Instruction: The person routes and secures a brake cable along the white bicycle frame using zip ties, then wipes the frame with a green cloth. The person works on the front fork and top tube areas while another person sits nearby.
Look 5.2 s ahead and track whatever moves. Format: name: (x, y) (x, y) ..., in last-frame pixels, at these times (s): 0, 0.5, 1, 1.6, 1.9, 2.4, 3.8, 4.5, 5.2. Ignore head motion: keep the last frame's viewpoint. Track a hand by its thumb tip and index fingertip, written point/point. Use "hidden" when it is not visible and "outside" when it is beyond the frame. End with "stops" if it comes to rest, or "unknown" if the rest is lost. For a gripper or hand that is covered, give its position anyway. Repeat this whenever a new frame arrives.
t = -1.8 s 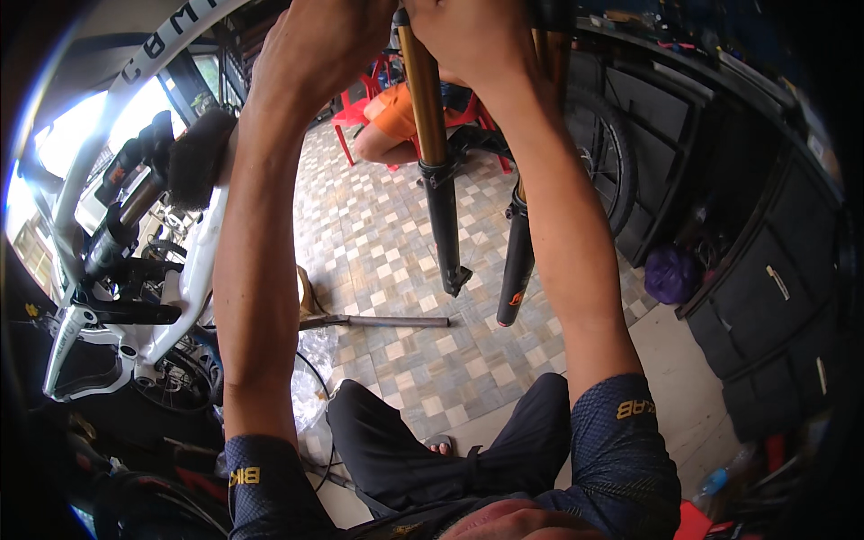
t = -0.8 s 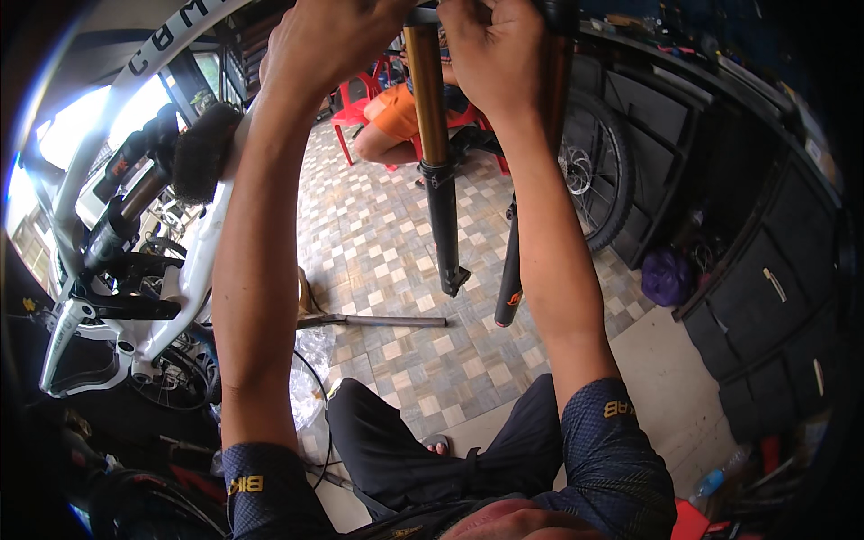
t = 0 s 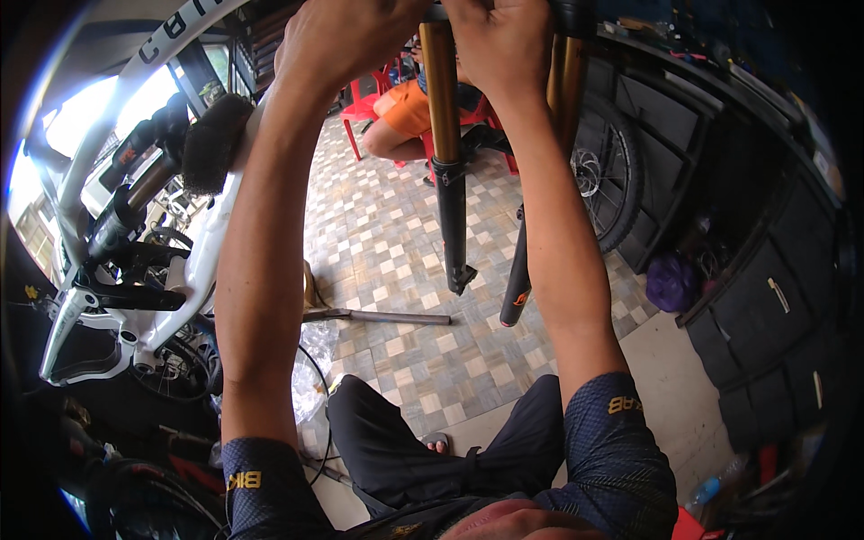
small thin metal tool: hidden hidden hidden hidden hidden hidden (528, 120) (507, 155) hidden
left hand: outside outside outside outside outside outside outside outside (453, 44)/(420, 49)
right hand: outside outside outside outside outside outside (533, 128)/(537, 123) (513, 167)/(519, 161) (442, 315)/(446, 323)

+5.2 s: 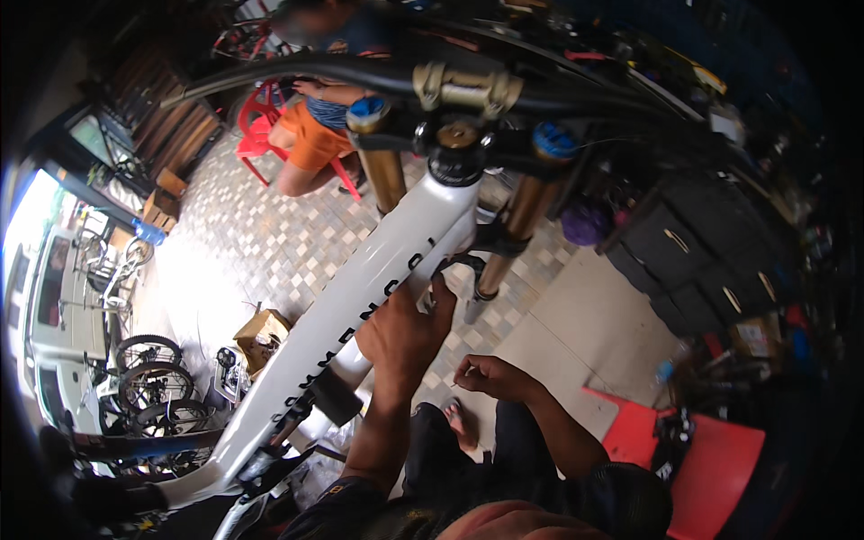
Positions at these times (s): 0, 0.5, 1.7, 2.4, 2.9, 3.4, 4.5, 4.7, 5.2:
white bicycle frame with fork and handlebar: (308, 385) (308, 385) (287, 389) (281, 401) (276, 406) (275, 401) (302, 334) (284, 385) (279, 393)
left hand: (443, 277)/(414, 269) (642, 368)/(638, 320) outside (777, 401)/(757, 411) outside/(552, 535) (759, 415)/(733, 416) (231, 499)/(191, 481) (238, 502)/(214, 492) (233, 499)/(226, 500)
right hand: (462, 381)/(461, 377) (561, 429)/(564, 423) (589, 448)/(592, 438) (576, 500)/(581, 492) (546, 483)/(549, 472) (536, 503)/(537, 487) unknown

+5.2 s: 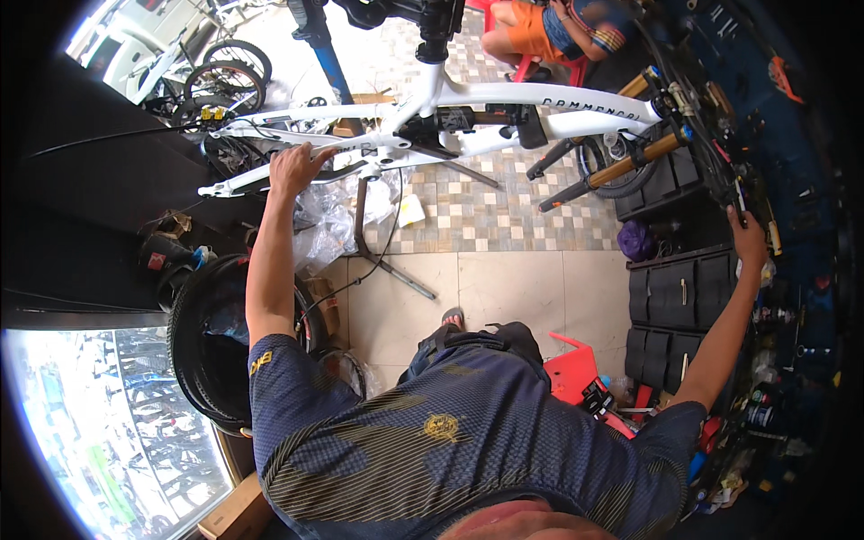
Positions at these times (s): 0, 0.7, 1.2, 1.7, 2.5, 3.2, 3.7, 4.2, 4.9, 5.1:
white bicycle frame with fork and handlebar: (459, 117) (463, 113) (441, 122) (448, 123) (412, 147) stops
small thin metal tool: hidden hidden hidden hidden (419, 231) (396, 200) stops
left hand: (337, 151)/(309, 157) (344, 175)/(316, 191) (395, 224)/(393, 228) (388, 196)/(393, 198) (380, 257)/(379, 243) (386, 320)/(388, 311) stops
right hand: (733, 208)/(743, 218) (714, 140)/(725, 147) (703, 117)/(717, 124) (714, 164)/(720, 172) (424, 230)/(422, 231) (395, 210)/(395, 211) stops

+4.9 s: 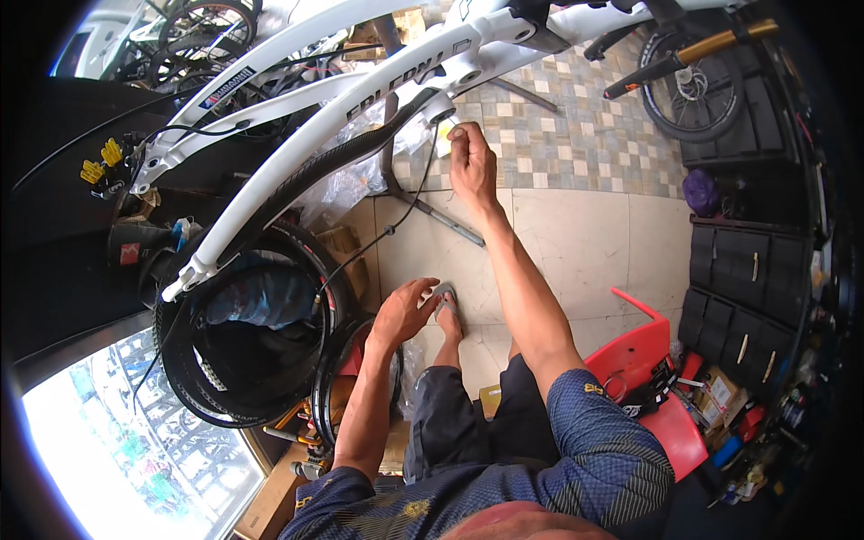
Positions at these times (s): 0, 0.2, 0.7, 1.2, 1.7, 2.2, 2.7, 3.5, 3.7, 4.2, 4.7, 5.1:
left hand: (437, 298)/(435, 283) (438, 299)/(435, 283) (441, 299)/(438, 283) (436, 302)/(432, 286) (431, 301)/(427, 285) (435, 300)/(432, 283) (441, 287)/(438, 270) (437, 299)/(432, 284) (438, 300)/(433, 285) (435, 305)/(431, 288) (456, 312)/(456, 291) (524, 319)/(530, 301)
right hand: (453, 135)/(451, 137) (452, 134)/(448, 137) (453, 132)/(444, 139) (456, 147)/(457, 139) (451, 141)/(451, 136) (456, 133)/(448, 136) (452, 135)/(449, 136) (455, 131)/(451, 130) (454, 128)/(451, 128) (454, 133)/(449, 136) (564, 222)/(557, 224) (618, 346)/(620, 346)

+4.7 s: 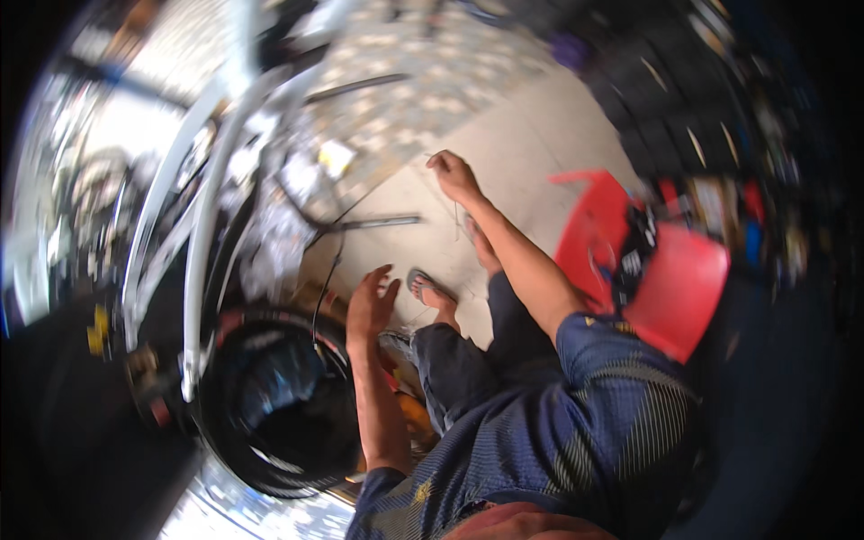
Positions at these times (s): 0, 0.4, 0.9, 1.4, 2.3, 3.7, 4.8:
left hand: (398, 282)/(390, 267) (458, 251)/(455, 235) (583, 149)/(572, 143) (563, 34)/(559, 35) (512, 52)/(458, 60) (685, 10)/(682, 14) outside
right hand: (436, 159)/(433, 164) (577, 220)/(579, 219) (609, 226)/(614, 221) (614, 69)/(616, 58) outside (665, 129)/(662, 131) outside

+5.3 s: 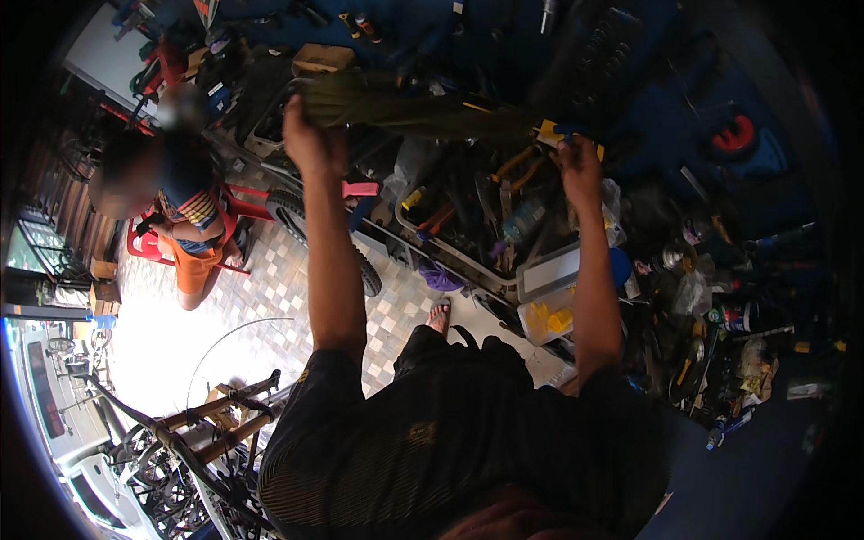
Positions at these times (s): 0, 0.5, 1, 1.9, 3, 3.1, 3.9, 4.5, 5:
white bicycle frame with fork and handlebar: (216, 486) (216, 486) (216, 486) (216, 486) (243, 492) (244, 493) (236, 486) (238, 486) (242, 478)
green cloth: (412, 112) (296, 333) (405, 480) outside outside outside outside outside outside
left hand: (296, 101)/(314, 85) (213, 323)/(222, 295) (380, 448)/(365, 443) outside outside outside outside outside/(269, 539) (280, 536)/(267, 533)
right hand: (554, 144)/(558, 141) (480, 179)/(479, 151) (388, 427)/(378, 413) outside (302, 527)/(293, 519) (300, 527)/(291, 519) (311, 528)/(304, 521) (307, 527)/(308, 521) (288, 529)/(293, 531)

